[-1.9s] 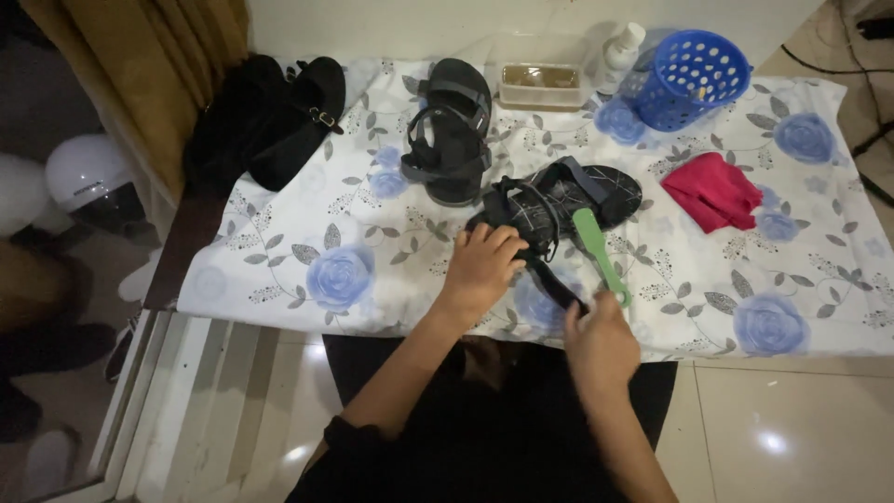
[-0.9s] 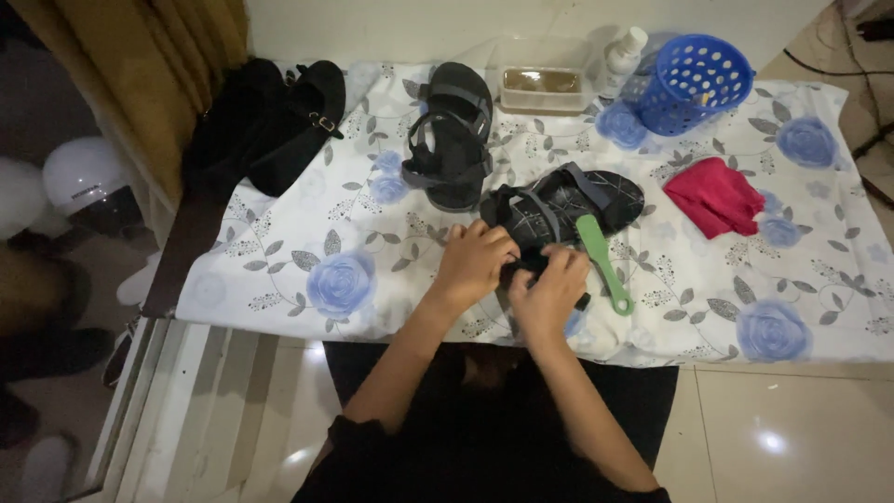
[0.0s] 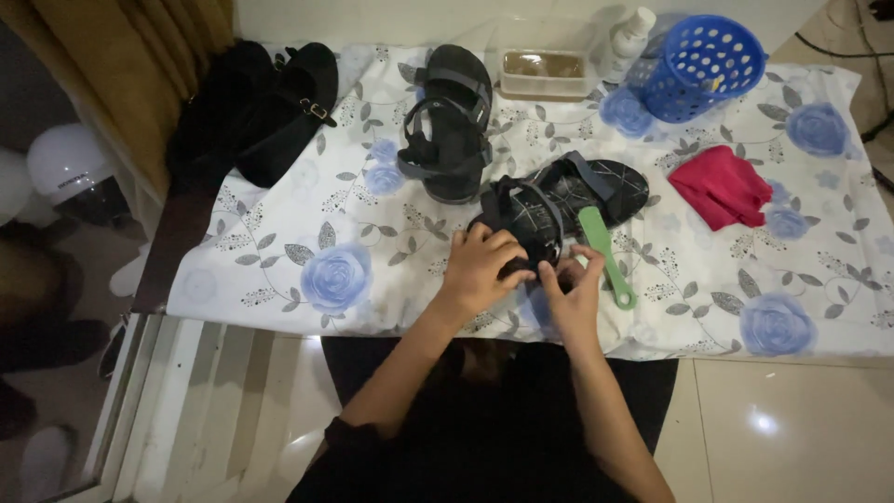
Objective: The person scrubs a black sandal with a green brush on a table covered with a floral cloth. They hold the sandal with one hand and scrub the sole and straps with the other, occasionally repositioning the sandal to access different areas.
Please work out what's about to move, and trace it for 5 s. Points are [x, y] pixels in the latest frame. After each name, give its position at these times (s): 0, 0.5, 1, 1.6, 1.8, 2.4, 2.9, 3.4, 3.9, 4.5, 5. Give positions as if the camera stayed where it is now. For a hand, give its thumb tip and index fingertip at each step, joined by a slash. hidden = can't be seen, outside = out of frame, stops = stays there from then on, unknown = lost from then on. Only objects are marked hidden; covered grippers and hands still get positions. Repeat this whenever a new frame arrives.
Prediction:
black sandal with line-patterned footbed: [559, 210] [557, 206] [559, 208] [568, 194] [564, 195] stops
green scrub brush: [605, 253] [605, 253] [615, 224] [571, 40] [564, 66] [591, 63] [586, 225] [580, 242] [539, 249] [534, 281] [534, 256]
left hand: [530, 275]/[520, 261] [537, 260]/[528, 262] [504, 238]/[500, 215] [529, 240]/[525, 224] [528, 239]/[516, 236] [466, 208]/[482, 207] [515, 220]/[511, 178] [506, 194]/[502, 174] [504, 235]/[506, 226] [507, 235]/[507, 232] [506, 230]/[503, 234]
right hand: [545, 264]/[576, 250] [544, 267]/[579, 246] [617, 246]/[625, 232] [583, 46]/[577, 44] [580, 58]/[574, 59] [598, 81]/[605, 75] [588, 261]/[601, 227] [583, 282]/[584, 251] [537, 288]/[538, 249] [523, 320]/[540, 279] [531, 299]/[538, 249]

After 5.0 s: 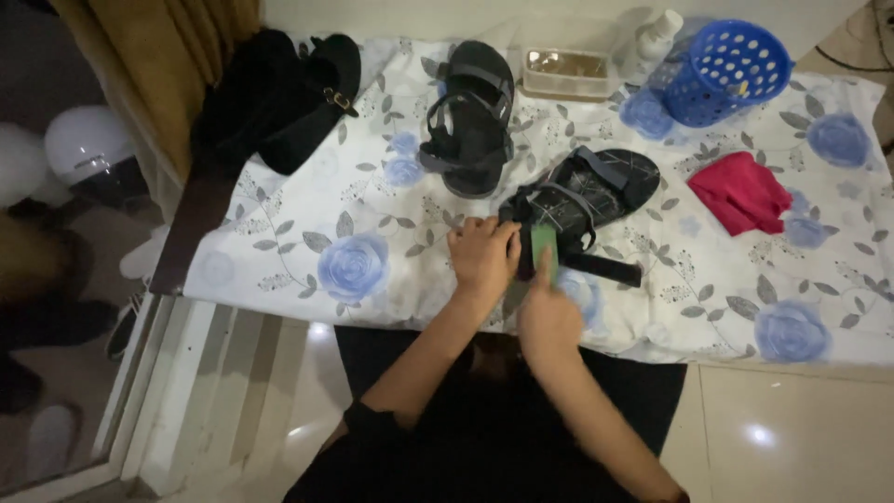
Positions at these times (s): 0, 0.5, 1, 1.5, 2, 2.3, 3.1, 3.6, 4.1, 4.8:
green scrub brush: [545, 256] [534, 248] [509, 200] [535, 231] [528, 250] [531, 249] [525, 259] [531, 275] [513, 285] [514, 270]
left hand: [517, 230]/[515, 233] [516, 226]/[513, 234] [508, 238]/[480, 210] [500, 234]/[478, 198] [508, 223]/[482, 190] [510, 221]/[485, 191] [505, 222]/[483, 194] [506, 220]/[486, 192] [508, 200]/[498, 180] [499, 228]/[495, 232]
right hand: [540, 298]/[548, 250] [528, 296]/[539, 241] [526, 225]/[518, 205] [538, 267]/[537, 234] [535, 295]/[529, 259] [540, 287]/[534, 258] [530, 309]/[524, 262] [533, 318]/[532, 276] [530, 328]/[519, 284] [521, 318]/[515, 272]

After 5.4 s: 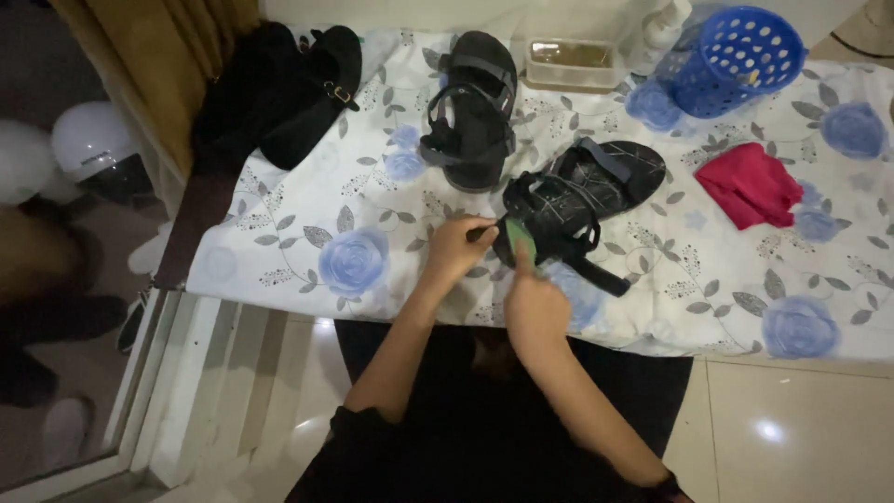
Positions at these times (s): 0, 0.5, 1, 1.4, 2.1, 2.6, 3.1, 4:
green scrub brush: [521, 246] [516, 244] [509, 276] [526, 268] [536, 259] [535, 275] [530, 267] [549, 269]
left hand: [496, 228]/[497, 223] [503, 234]/[495, 224] [494, 236]/[494, 227] [501, 234]/[496, 225] stops
right hand: [525, 286]/[522, 245] [518, 282]/[515, 235] [523, 323]/[511, 277] [532, 314]/[530, 271] [531, 294]/[532, 250] [529, 323]/[534, 275] [537, 317]/[534, 267] [542, 312]/[549, 263]

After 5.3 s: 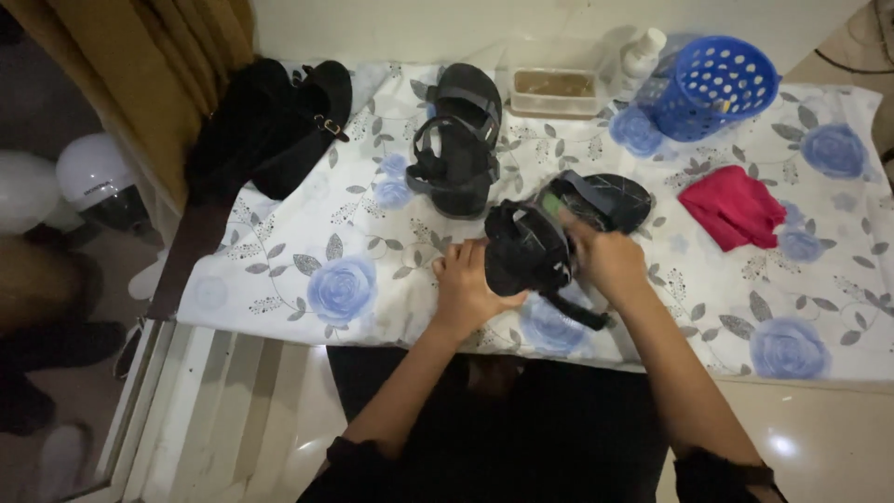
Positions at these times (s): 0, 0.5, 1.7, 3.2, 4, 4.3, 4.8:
green scrub brush: [559, 214] [552, 253] [607, 252] [678, 243] [622, 216] [627, 247] [625, 212]
left hand: [527, 294]/[489, 242] [525, 298]/[488, 244] [520, 290]/[489, 243] [499, 300]/[475, 242] [505, 304]/[479, 247] stops
right hand: [571, 242]/[571, 237] [572, 283]/[569, 277] [610, 290]/[607, 258] [672, 273]/[678, 245] [621, 242]/[622, 213] [628, 283]/[624, 248] [620, 242]/[613, 208]

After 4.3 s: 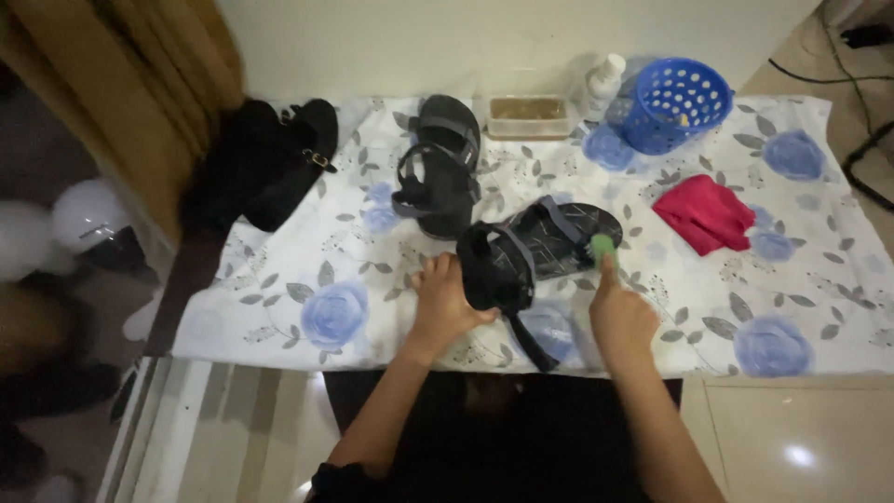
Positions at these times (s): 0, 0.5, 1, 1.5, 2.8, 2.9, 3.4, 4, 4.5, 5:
green scrub brush: [605, 257] [600, 224] [568, 228] [589, 262] [567, 218] [604, 222] [577, 237] [611, 227] [597, 258] [598, 270]
left hand: [497, 321]/[468, 265] [497, 316]/[464, 265] [499, 316]/[464, 266] [502, 314]/[465, 262] [499, 319]/[464, 263] [497, 319]/[463, 265] [499, 316]/[463, 266] [500, 317]/[465, 266] [513, 316]/[466, 276] [538, 222]/[541, 203]
right hand: [609, 292]/[603, 259] [597, 253]/[589, 221] [573, 255]/[565, 229] [582, 299]/[586, 260] [572, 247]/[563, 222] [609, 246]/[606, 230] [581, 266]/[571, 245] [600, 257]/[602, 227] [599, 287]/[605, 258] [597, 293]/[606, 266]

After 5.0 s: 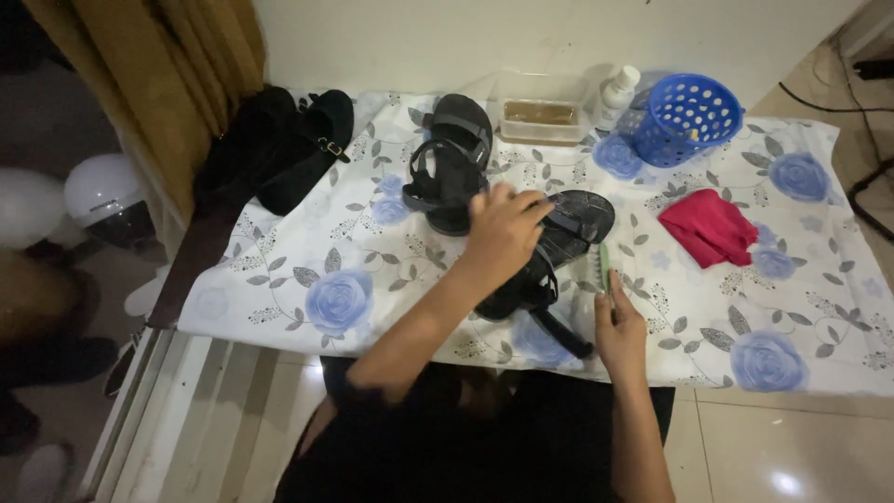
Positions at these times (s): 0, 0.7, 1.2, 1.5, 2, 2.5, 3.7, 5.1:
black sandal with line-patterned footbed: [542, 251] [533, 247] [524, 249] [519, 251] stops
green scrub brush: [603, 274] [601, 114] [570, 117] [585, 113] [593, 200] [582, 204] [579, 198] [582, 191]
left hand: [547, 222]/[552, 204] [543, 190]/[533, 181] [533, 204]/[523, 188] [535, 196]/[513, 192] [568, 217]/[550, 203] [544, 215]/[547, 207] [555, 203]/[548, 207] [538, 169]/[540, 176]
right hand: [601, 296]/[611, 271] [603, 134]/[606, 115] [588, 110]/[591, 114] [597, 131]/[593, 120] [602, 216]/[590, 218] [591, 217]/[589, 203] [559, 215]/[602, 201] [564, 215]/[612, 189]

